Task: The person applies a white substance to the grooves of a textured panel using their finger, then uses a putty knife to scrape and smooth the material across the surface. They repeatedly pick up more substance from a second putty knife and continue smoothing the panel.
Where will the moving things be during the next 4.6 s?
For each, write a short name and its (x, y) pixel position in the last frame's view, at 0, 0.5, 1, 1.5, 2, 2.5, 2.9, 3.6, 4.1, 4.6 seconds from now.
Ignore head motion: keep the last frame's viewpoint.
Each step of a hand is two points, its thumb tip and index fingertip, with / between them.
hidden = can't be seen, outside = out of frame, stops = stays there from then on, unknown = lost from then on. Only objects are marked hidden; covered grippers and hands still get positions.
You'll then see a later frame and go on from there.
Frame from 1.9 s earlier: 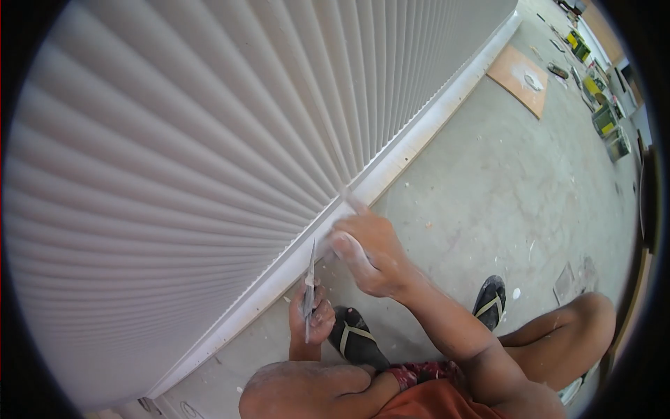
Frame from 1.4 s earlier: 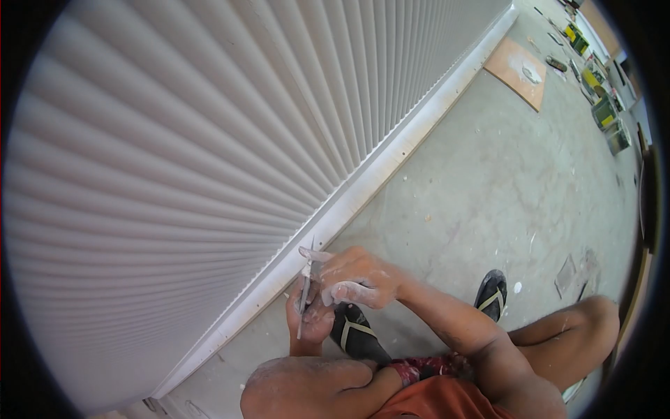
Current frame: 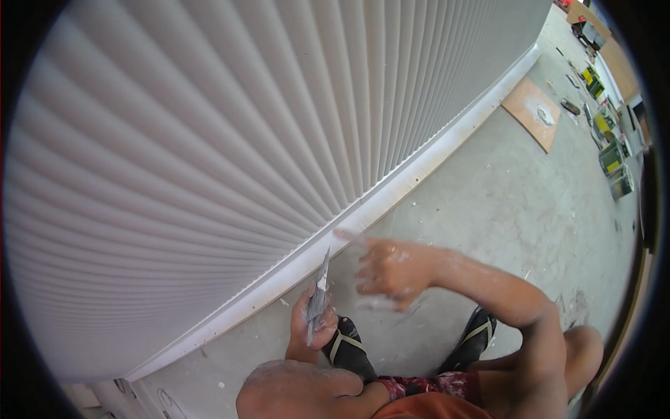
putty-smeared metal scraper blades: (317, 299) (284, 313) (244, 309) (247, 336) outside (486, 370) (477, 376) (432, 365) (380, 369) (361, 371)
left hand: (309, 284)/(320, 292) (283, 294)/(295, 303) (227, 290)/(241, 299) (223, 308)/(246, 310) outside (444, 396)/(453, 359) (422, 391)/(434, 351) (405, 348)/(436, 338) (358, 353)/(384, 345) (344, 348)/(364, 336)
right hand: (366, 303)/(378, 293) (359, 328)/(366, 320) (373, 308)/(365, 318) (388, 276)/(383, 292) (478, 311)/(473, 342) (596, 239)/(580, 282) unknown

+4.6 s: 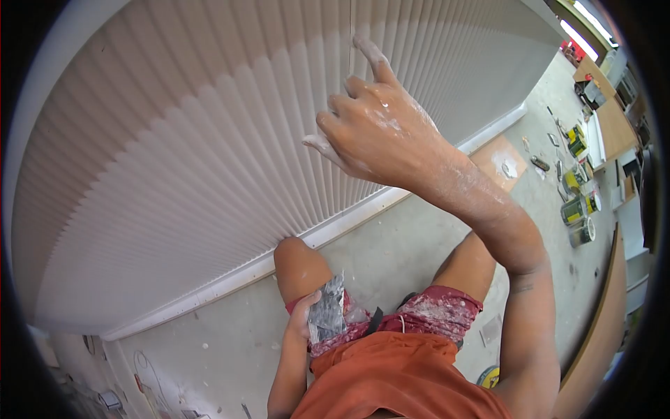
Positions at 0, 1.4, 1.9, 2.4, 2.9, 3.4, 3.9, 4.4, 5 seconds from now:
right hand: (315, 139)/(350, 131) (351, 174)/(359, 178) (334, 112)/(363, 111) (342, 110)/(356, 122) (328, 148)/(362, 144) (333, 125)/(357, 135) (331, 149)/(358, 157) (344, 141)/(360, 152) (325, 163)/(354, 163)

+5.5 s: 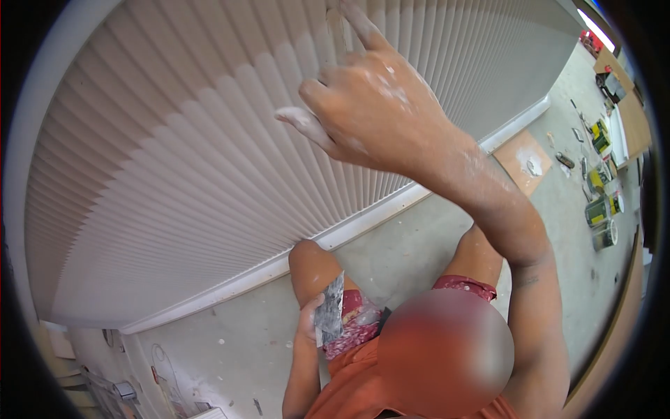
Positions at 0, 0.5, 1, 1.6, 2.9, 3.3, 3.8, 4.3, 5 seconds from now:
right hand: (309, 115)/(351, 117) (309, 132)/(358, 126) (317, 106)/(354, 117) (335, 131)/(359, 140) (323, 181)/(359, 175) (321, 139)/(352, 148) (309, 145)/(342, 142) (320, 169)/(355, 162) (326, 180)/(358, 183)

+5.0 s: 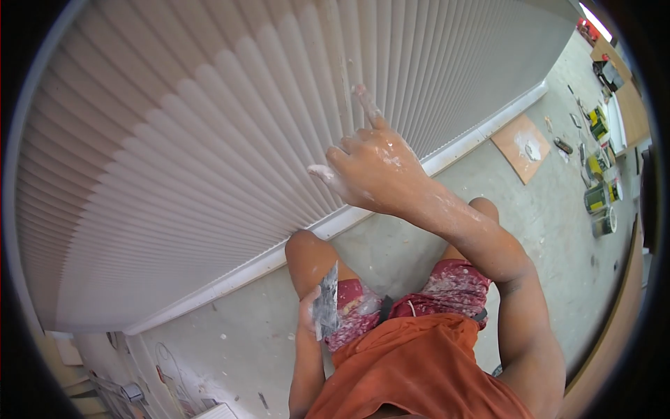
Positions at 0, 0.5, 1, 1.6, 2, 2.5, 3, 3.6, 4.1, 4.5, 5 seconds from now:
right hand: (321, 168)/(354, 170) (308, 172)/(339, 168) (302, 168)/(331, 162) (314, 178)/(339, 177) (305, 162)/(331, 161) (300, 146)/(330, 144) (311, 160)/(335, 156) (321, 177)/(346, 177) (323, 172)/(342, 170) (323, 177)/(347, 176) (323, 189)/(350, 185)

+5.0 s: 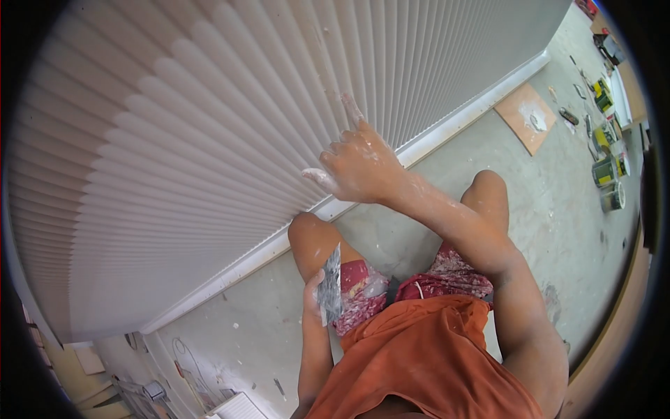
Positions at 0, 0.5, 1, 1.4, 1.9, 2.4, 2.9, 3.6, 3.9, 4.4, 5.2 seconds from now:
putty-smeared metal scraper blades: (330, 287) (329, 289) (328, 288) (330, 288) (328, 289) (330, 288) (328, 290) (329, 288) (327, 289) (328, 288) (302, 287)
left hand: (317, 267)/(333, 273) (315, 269)/(331, 274) (315, 269)/(331, 274) (315, 267)/(330, 273) (316, 269)/(331, 271) (317, 268)/(331, 269) (313, 270)/(330, 272) (315, 267)/(330, 270) (314, 268)/(330, 273) (315, 266)/(331, 270) (296, 268)/(307, 268)
right hand: (312, 171)/(342, 165) (309, 175)/(342, 170) (304, 163)/(334, 155) (283, 135)/(329, 130) (302, 142)/(354, 138) (302, 169)/(339, 161) (318, 167)/(346, 161) (274, 122)/(319, 115) (253, 92)/(309, 83) (283, 144)/(328, 131) (372, 332)/(382, 303)

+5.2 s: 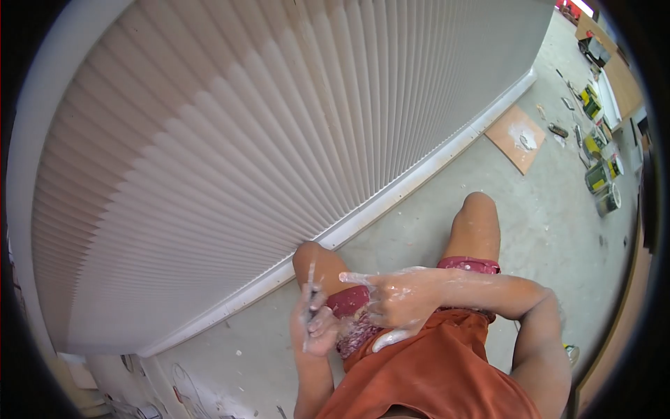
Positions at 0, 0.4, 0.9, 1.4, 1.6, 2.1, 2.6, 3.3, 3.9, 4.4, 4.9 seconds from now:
putty-smeared metal scraper blades: (310, 304) (331, 281) (329, 286) (328, 285) (326, 284) (319, 283) (356, 291) (342, 301) (337, 296) (337, 296) (370, 291)
left hand: (304, 287)/(315, 286) (318, 273)/(329, 273) (318, 278)/(329, 280) (317, 276)/(328, 279) (315, 277)/(326, 279) (311, 275)/(322, 275) (342, 277)/(353, 277) (327, 297)/(335, 295) (324, 292)/(332, 290) (322, 292)/(331, 287) (350, 277)/(368, 271)
right hand: (377, 339)/(384, 313) (196, 97)/(263, 121) (200, 95)/(266, 128) (245, 132)/(289, 155) (263, 152)/(296, 166) (302, 193)/(324, 199) (395, 303)/(387, 306) (290, 136)/(344, 100) (313, 183)/(349, 151) (332, 206)/(358, 188) (414, 313)/(409, 297)

